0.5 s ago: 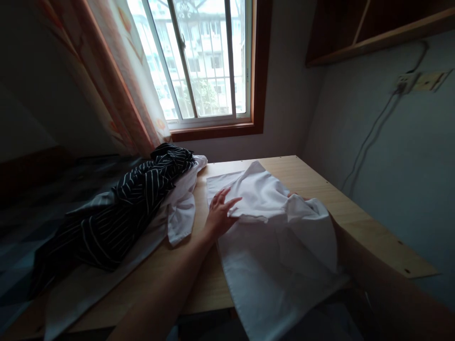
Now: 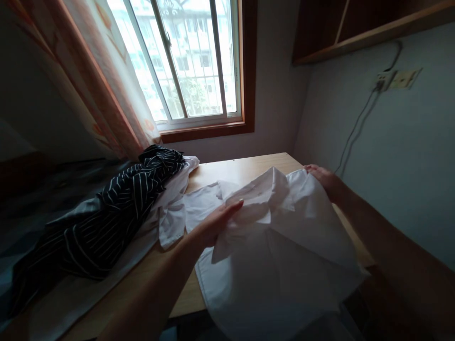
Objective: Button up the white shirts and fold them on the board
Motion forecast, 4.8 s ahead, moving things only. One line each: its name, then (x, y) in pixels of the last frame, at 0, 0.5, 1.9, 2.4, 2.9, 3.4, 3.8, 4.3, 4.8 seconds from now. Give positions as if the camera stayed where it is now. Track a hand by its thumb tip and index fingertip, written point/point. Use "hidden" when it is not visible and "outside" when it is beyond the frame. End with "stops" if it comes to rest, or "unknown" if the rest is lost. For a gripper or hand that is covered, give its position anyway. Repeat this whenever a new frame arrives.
white button-up shirt: (274, 246) (277, 236) (285, 253) (251, 251) (252, 252) (253, 247) (253, 248) (254, 247) (260, 255)
left hand: (243, 202)/(248, 209) (232, 196)/(235, 196) unknown
right hand: (302, 168)/(302, 172) (318, 179)/(312, 164) (363, 176)/(368, 175) (289, 179)/(288, 172) (290, 247)/(288, 243) (327, 190)/(321, 190) (251, 191)/(243, 184) (242, 193)/(239, 190) (246, 201)/(243, 201)

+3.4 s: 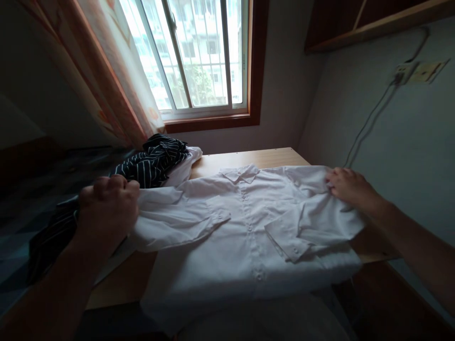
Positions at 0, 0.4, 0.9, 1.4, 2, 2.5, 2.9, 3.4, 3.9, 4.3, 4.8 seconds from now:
white button-up shirt: (250, 237) (251, 239) (252, 238) (257, 246) stops
left hand: (142, 198)/(144, 198) (235, 184)/(240, 177) (237, 188)/(238, 180) (238, 200)/(243, 193) (238, 194)/(241, 194) (241, 194)/(244, 194) (243, 195)/(244, 194) (245, 194)/(243, 195) (243, 194)/(243, 193) (243, 194)/(239, 196) (244, 195)/(239, 196)
right hand: (329, 187)/(323, 186) (252, 184)/(244, 177) (243, 186)/(240, 183) (246, 194)/(244, 194) (248, 189)/(247, 190) (247, 189)/(249, 190) (245, 189)/(248, 191) (246, 191)/(244, 192) (246, 196)/(241, 195) (245, 197)/(247, 200) (245, 198)/(249, 199)

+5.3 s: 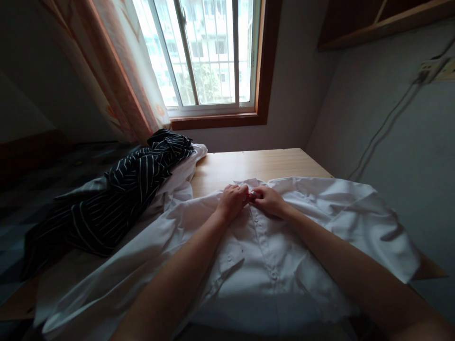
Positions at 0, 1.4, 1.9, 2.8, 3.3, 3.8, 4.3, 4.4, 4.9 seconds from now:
white button-up shirt: (263, 256) (264, 251) (264, 246) (259, 233) stops
left hand: (251, 197)/(246, 197) (241, 193)/(242, 192) (255, 206)/(260, 206) (249, 191)/(253, 192) (249, 186)/(251, 189) (252, 188)/(254, 187) (251, 189)/(252, 188) stops
right hand: (251, 200)/(253, 202) (265, 177)/(266, 188) (263, 171)/(264, 181) (255, 191)/(247, 185) (257, 183)/(256, 188) (258, 182)/(257, 187) (256, 184)/(256, 190) stops

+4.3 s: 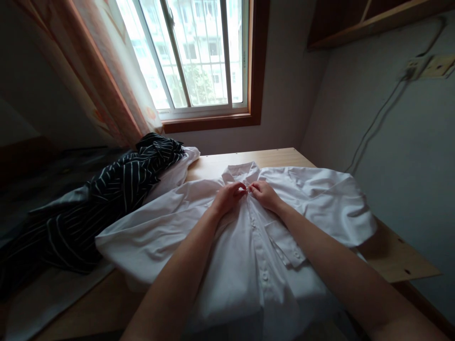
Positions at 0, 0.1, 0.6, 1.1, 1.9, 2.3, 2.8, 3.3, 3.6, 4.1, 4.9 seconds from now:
white button-up shirt: (254, 237) (253, 237) (254, 237) (254, 237) (254, 237) (256, 239) (255, 232) (250, 227) (251, 228) (252, 226) (255, 224)
left hand: (244, 192)/(245, 191) (244, 193)/(245, 192) (244, 193)/(245, 194) (244, 193)/(244, 193) (244, 191)/(239, 192) (246, 193)/(248, 193) (251, 208)/(255, 206) (244, 198)/(249, 196) (240, 202)/(242, 200) (242, 208)/(246, 202) (243, 202)/(249, 199)
right hand: (249, 187)/(250, 193) (249, 188)/(249, 194) (249, 190)/(249, 195) (249, 189)/(249, 194) (255, 184)/(254, 192) (260, 178)/(259, 185) (259, 171)/(257, 177) (253, 194)/(244, 182) (255, 198)/(250, 184) (253, 201)/(240, 195) (252, 196)/(248, 195)

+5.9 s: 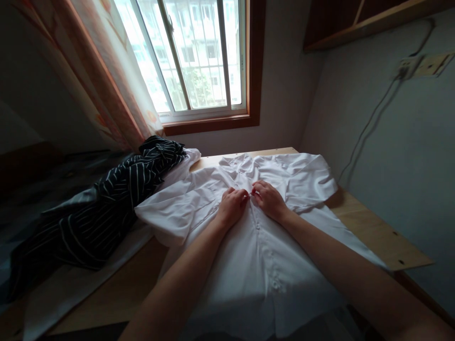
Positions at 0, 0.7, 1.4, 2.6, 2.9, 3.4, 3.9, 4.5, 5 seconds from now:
left hand: (246, 198)/(248, 199) (246, 198)/(245, 201) (239, 194)/(237, 199) (239, 197)/(239, 183) (243, 204)/(250, 193) (247, 205)/(253, 203) (246, 198)/(250, 199) (248, 201)/(249, 203) (249, 200)/(250, 203)
right hand: (255, 194)/(251, 194) (252, 201)/(248, 198) (254, 197)/(256, 201) (250, 203)/(240, 199) (252, 205)/(245, 199) (252, 201)/(252, 201) (251, 193)/(251, 196) (252, 193)/(252, 197) (252, 193)/(254, 198)

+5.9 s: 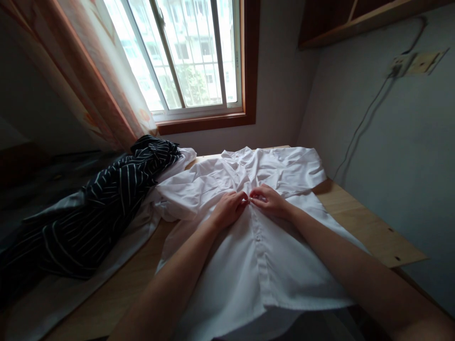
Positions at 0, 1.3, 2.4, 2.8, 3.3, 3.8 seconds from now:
left hand: (245, 202)/(246, 204) (247, 201)/(248, 201) (247, 212)/(249, 210) (249, 225)/(253, 217) (248, 218)/(251, 219) (248, 216)/(252, 212)
right hand: (251, 200)/(251, 201) (251, 203)/(252, 206) (253, 184)/(251, 188) (253, 194)/(242, 188) (250, 216)/(258, 216) (255, 201)/(261, 206)

